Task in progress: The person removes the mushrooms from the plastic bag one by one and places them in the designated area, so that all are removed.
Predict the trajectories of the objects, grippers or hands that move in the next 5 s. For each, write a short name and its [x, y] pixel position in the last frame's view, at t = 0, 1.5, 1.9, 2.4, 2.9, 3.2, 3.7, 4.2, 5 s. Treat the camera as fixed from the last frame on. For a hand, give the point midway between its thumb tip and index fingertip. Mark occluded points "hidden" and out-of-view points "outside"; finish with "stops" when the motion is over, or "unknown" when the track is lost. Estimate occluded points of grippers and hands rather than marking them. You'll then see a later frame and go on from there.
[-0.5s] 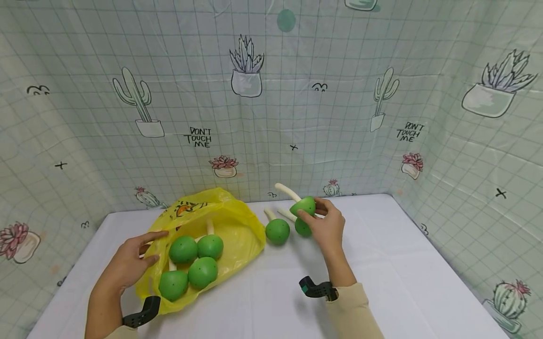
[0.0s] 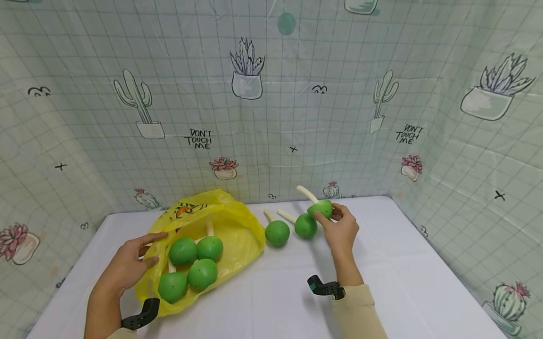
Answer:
green toy mushroom with white stem: [320, 208] [332, 222] stops
right hand: [326, 207] [337, 220] [338, 221] [337, 220] [337, 218] [339, 216] [329, 207] [299, 208] [263, 221]

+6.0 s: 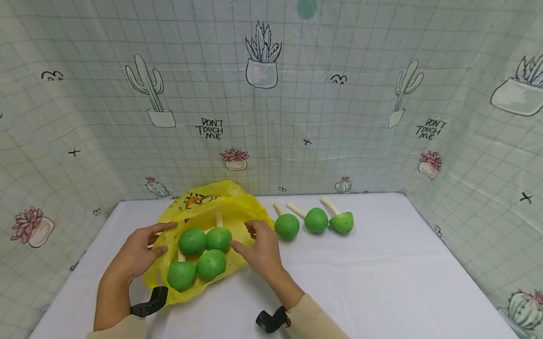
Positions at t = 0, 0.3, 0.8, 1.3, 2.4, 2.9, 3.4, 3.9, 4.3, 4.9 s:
green toy mushroom with white stem: [219, 238] [219, 238] [219, 238] [218, 237] [222, 235] [227, 234] [234, 233] [239, 232] [242, 231] [253, 226]
right hand: [241, 232] [235, 233] [229, 233] [224, 236] [227, 232] [232, 231] [240, 228] [246, 228] [250, 227] [261, 222]

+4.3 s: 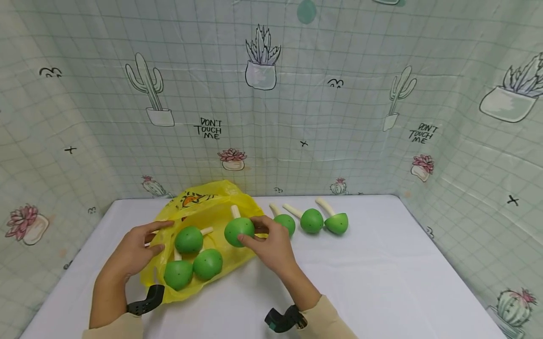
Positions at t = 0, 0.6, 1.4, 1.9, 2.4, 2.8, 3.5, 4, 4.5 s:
green toy mushroom with white stem: [239, 231] [251, 226] [280, 211] [304, 202] [319, 199] [334, 198] [357, 203] [366, 209] [364, 216]
right hand: [247, 226] [258, 222] [288, 208] [312, 201] [328, 198] [341, 197] [365, 201] [373, 207] [371, 215]

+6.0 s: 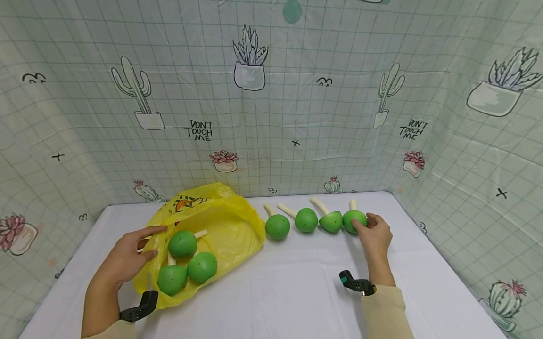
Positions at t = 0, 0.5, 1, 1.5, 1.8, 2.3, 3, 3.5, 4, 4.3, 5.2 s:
right hand: [362, 217] [364, 213] [360, 207] [341, 200] [323, 201] [296, 209] [262, 225] [241, 238] [218, 249] [211, 257] [207, 263]

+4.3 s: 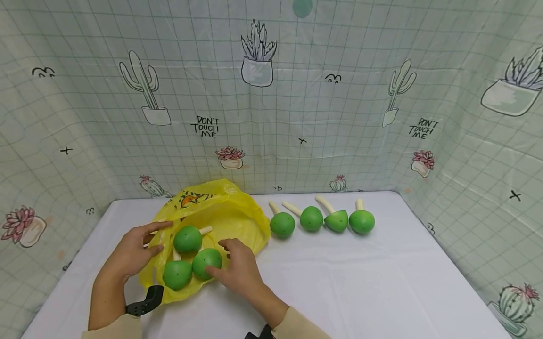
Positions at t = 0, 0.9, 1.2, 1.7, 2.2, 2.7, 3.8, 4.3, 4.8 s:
green toy mushroom with white stem: [207, 264] [208, 263] [209, 261] [215, 256] [221, 252] [227, 252] [245, 242] [261, 235] [283, 226]
right hand: [216, 254] [212, 260] [214, 256] [220, 251] [225, 247] [231, 248] [250, 236] [265, 230] [287, 222]

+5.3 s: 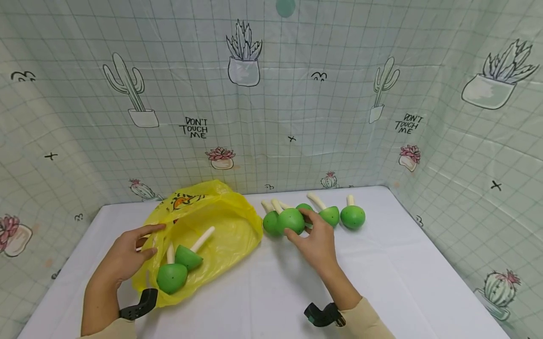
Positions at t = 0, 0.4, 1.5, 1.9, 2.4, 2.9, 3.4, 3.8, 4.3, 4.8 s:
green toy mushroom with white stem: [290, 221] [298, 223] [299, 236] [300, 237] stops
right hand: [295, 219] [302, 221] [304, 235] [304, 238] [304, 236] [306, 232] [296, 228] [280, 228] [246, 237] [222, 245]

